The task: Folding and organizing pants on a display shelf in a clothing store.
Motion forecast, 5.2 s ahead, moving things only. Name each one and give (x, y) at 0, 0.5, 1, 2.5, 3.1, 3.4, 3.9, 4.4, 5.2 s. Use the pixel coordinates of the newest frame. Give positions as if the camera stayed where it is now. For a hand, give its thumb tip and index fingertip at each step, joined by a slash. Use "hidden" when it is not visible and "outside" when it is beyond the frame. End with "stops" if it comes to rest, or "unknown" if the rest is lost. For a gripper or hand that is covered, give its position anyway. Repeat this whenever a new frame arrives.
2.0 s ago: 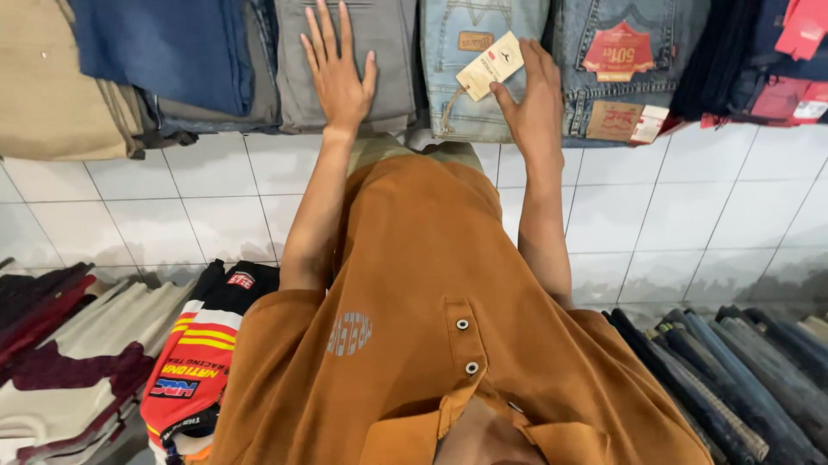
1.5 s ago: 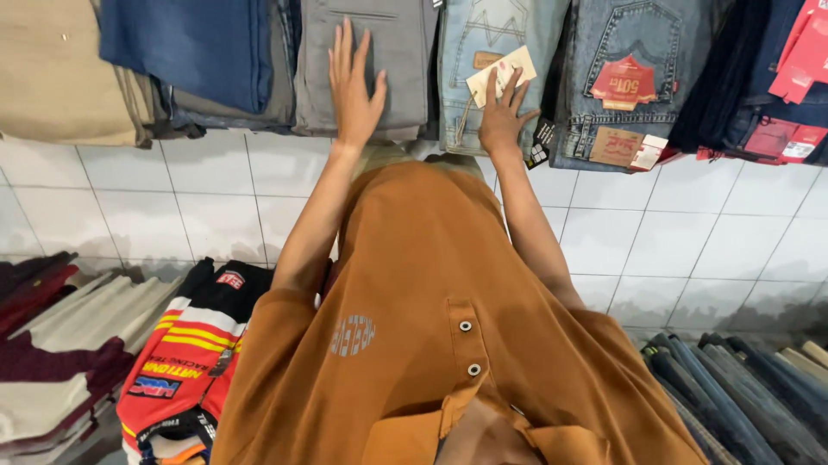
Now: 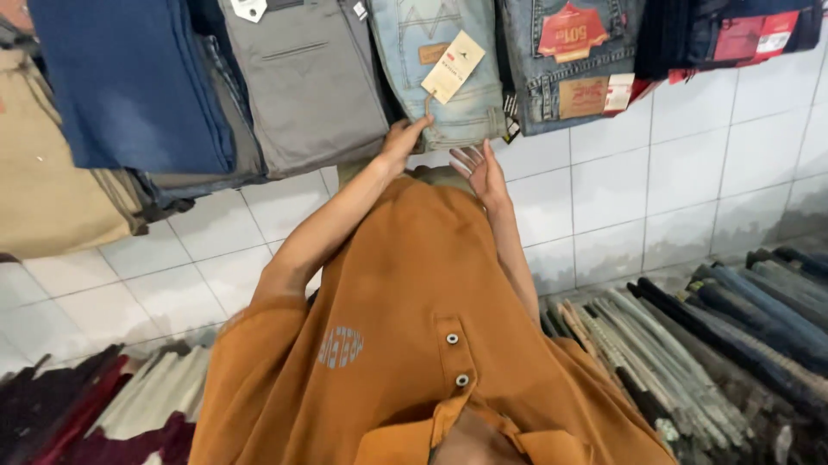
light blue folded jeans with cream tag: (442, 67) (468, 91) (466, 81) outside outside outside (548, 6) stops
gray chino pants with black tags: (310, 84) (310, 84) (310, 84) (310, 84) (310, 84) (310, 84) (310, 84) (263, 75) (197, 73)
left hand: (436, 117)/(419, 123) (462, 115)/(452, 124) (450, 163)/(448, 151) (482, 14)/(453, 20) (504, 11)/(466, 2) outside (327, 113)/(319, 109) (222, 142)/(241, 150) (67, 99)/(89, 80)
right hand: (489, 137)/(471, 140) (496, 132)/(481, 112) (496, 118)/(482, 99) (573, 45)/(586, 51) (579, 65)/(595, 51) (564, 64)/(561, 63) (512, 84)/(527, 66) (334, 113)/(328, 96) (295, 135)/(291, 132)

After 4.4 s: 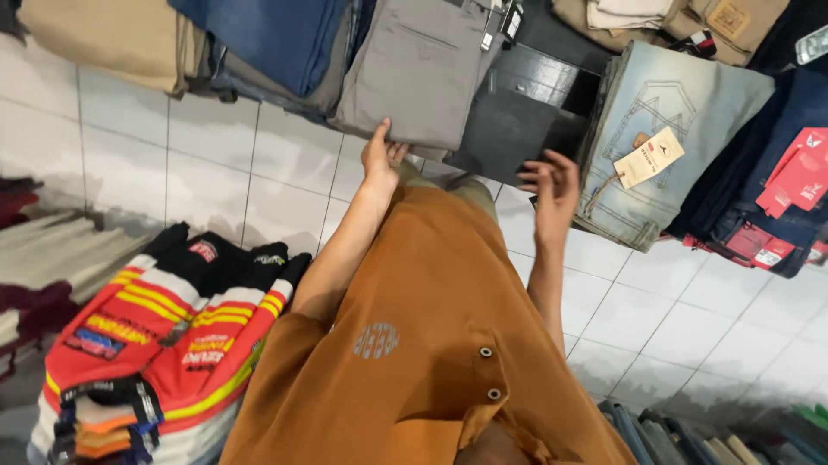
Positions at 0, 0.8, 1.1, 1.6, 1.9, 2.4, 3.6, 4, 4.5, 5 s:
gray chino pants with black tags: (414, 71) (349, 4) (438, 80) (536, 109) (621, 115) (627, 108) (538, 112) (546, 107) (515, 104) (543, 68)
left hand: (386, 116)/(384, 128) (350, 17)/(371, 12) (389, 128)/(398, 128) (448, 138)/(441, 143) (475, 112)/(474, 108) (475, 71)/(478, 71) (447, 149)/(451, 152) (447, 146)/(450, 150) (438, 150)/(419, 161) (461, 102)/(431, 102)
right hand: (545, 169)/(549, 153) (456, 151)/(450, 144) (488, 137)/(484, 131) (509, 146)/(513, 142) (559, 135)/(554, 138) (583, 140)/(565, 131) (528, 147)/(518, 139) (529, 146)/(517, 140) (525, 144)/(516, 138) (516, 139)/(510, 138)

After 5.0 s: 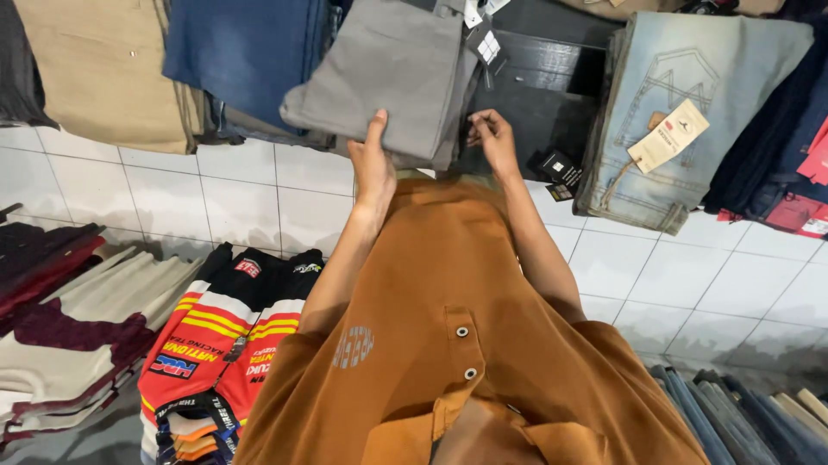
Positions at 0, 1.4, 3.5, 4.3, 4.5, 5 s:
gray chino pants with black tags: (384, 78) (221, 30) (198, 0) outside outside outside
left hand: (384, 101)/(362, 105) (279, 92)/(261, 42) outside outside outside (203, 26)/outside
right hand: (476, 116)/(471, 116) (312, 64)/(296, 51) (392, 4)/outside (207, 63)/(186, 7) (178, 34)/outside (483, 42)/(507, 39)

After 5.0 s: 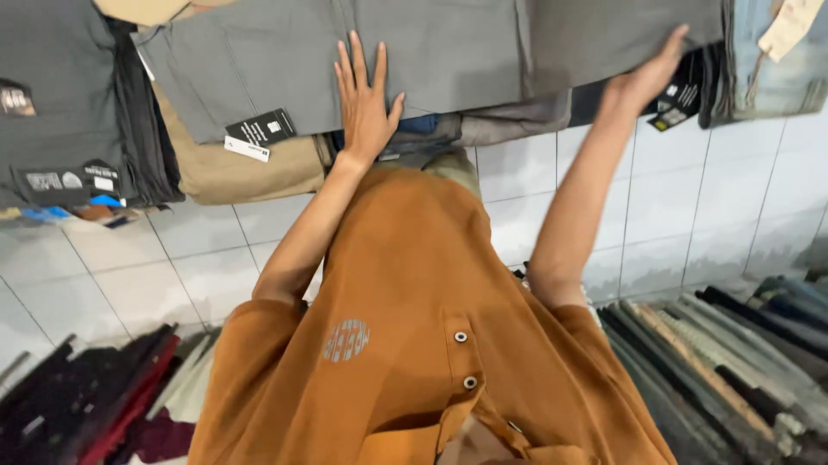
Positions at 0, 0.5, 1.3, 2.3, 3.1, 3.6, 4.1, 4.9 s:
gray chino pants with black tags: (408, 54) (384, 74) (431, 75) (435, 57) (404, 58) (328, 78) (340, 86) (342, 77)
left hand: (401, 94)/(381, 43) (454, 108)/(481, 68) (532, 28)/(537, 19) (552, 10)/(557, 2) (413, 19)/outside unknown
right hand: (684, 34)/(674, 27) (493, 89)/(522, 61) (580, 47)/(585, 24) (618, 24)/(618, 19) (612, 24)/outside (418, 43)/(415, 21) (404, 141)/(401, 118) (404, 49)/(406, 18)

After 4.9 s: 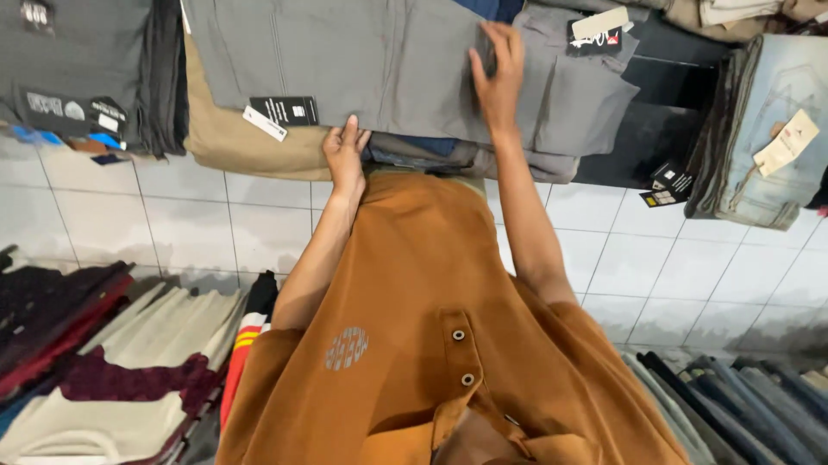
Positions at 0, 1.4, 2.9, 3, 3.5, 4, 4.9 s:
gray chino pants with black tags: (401, 67) (400, 87) (400, 104) (393, 105) (360, 108) (334, 107) (347, 127)
left hand: (349, 124)/(355, 134) (284, 123)/(264, 119) (334, 138)/(333, 140) (313, 126)/(313, 125) (280, 135)/(281, 143) (200, 158)/(191, 155) (339, 214)/(348, 194)
right hand: (468, 56)/(480, 28) (498, 115)/(507, 79) (511, 178)/(503, 173) (513, 177)/(505, 171) (540, 162)/(534, 172) (533, 148)/(526, 145) (383, 141)/(379, 124)

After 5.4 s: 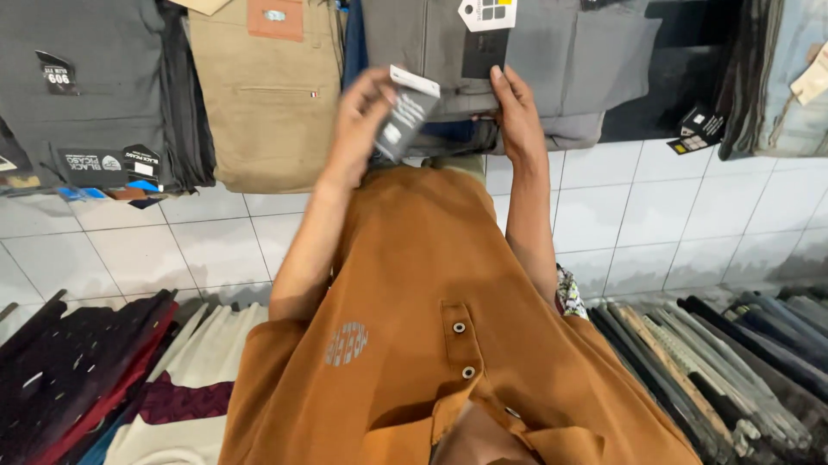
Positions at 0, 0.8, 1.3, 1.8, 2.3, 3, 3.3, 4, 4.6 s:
gray chino pants with black tags: (472, 54) (470, 36) (458, 45) (420, 39) (420, 41) (402, 50) (405, 42) (395, 44) (331, 35)
left hand: (390, 102)/(394, 77) (302, 69)/(292, 65) (317, 95)/(299, 106) (383, 95)/(372, 105) (375, 96)/(363, 103) (349, 96)/(340, 102) (340, 85)/(328, 93) (345, 92)/(340, 106) (355, 77)/(371, 80)
right hand: (496, 74)/(479, 65) (489, 73)/(490, 29) (589, 64)/(615, 24) (623, 42)/(636, 22) (642, 46)/(653, 33) (621, 59)/(623, 65) (625, 90)/(612, 104) (612, 77)/(593, 94) (418, 118)/(434, 88)

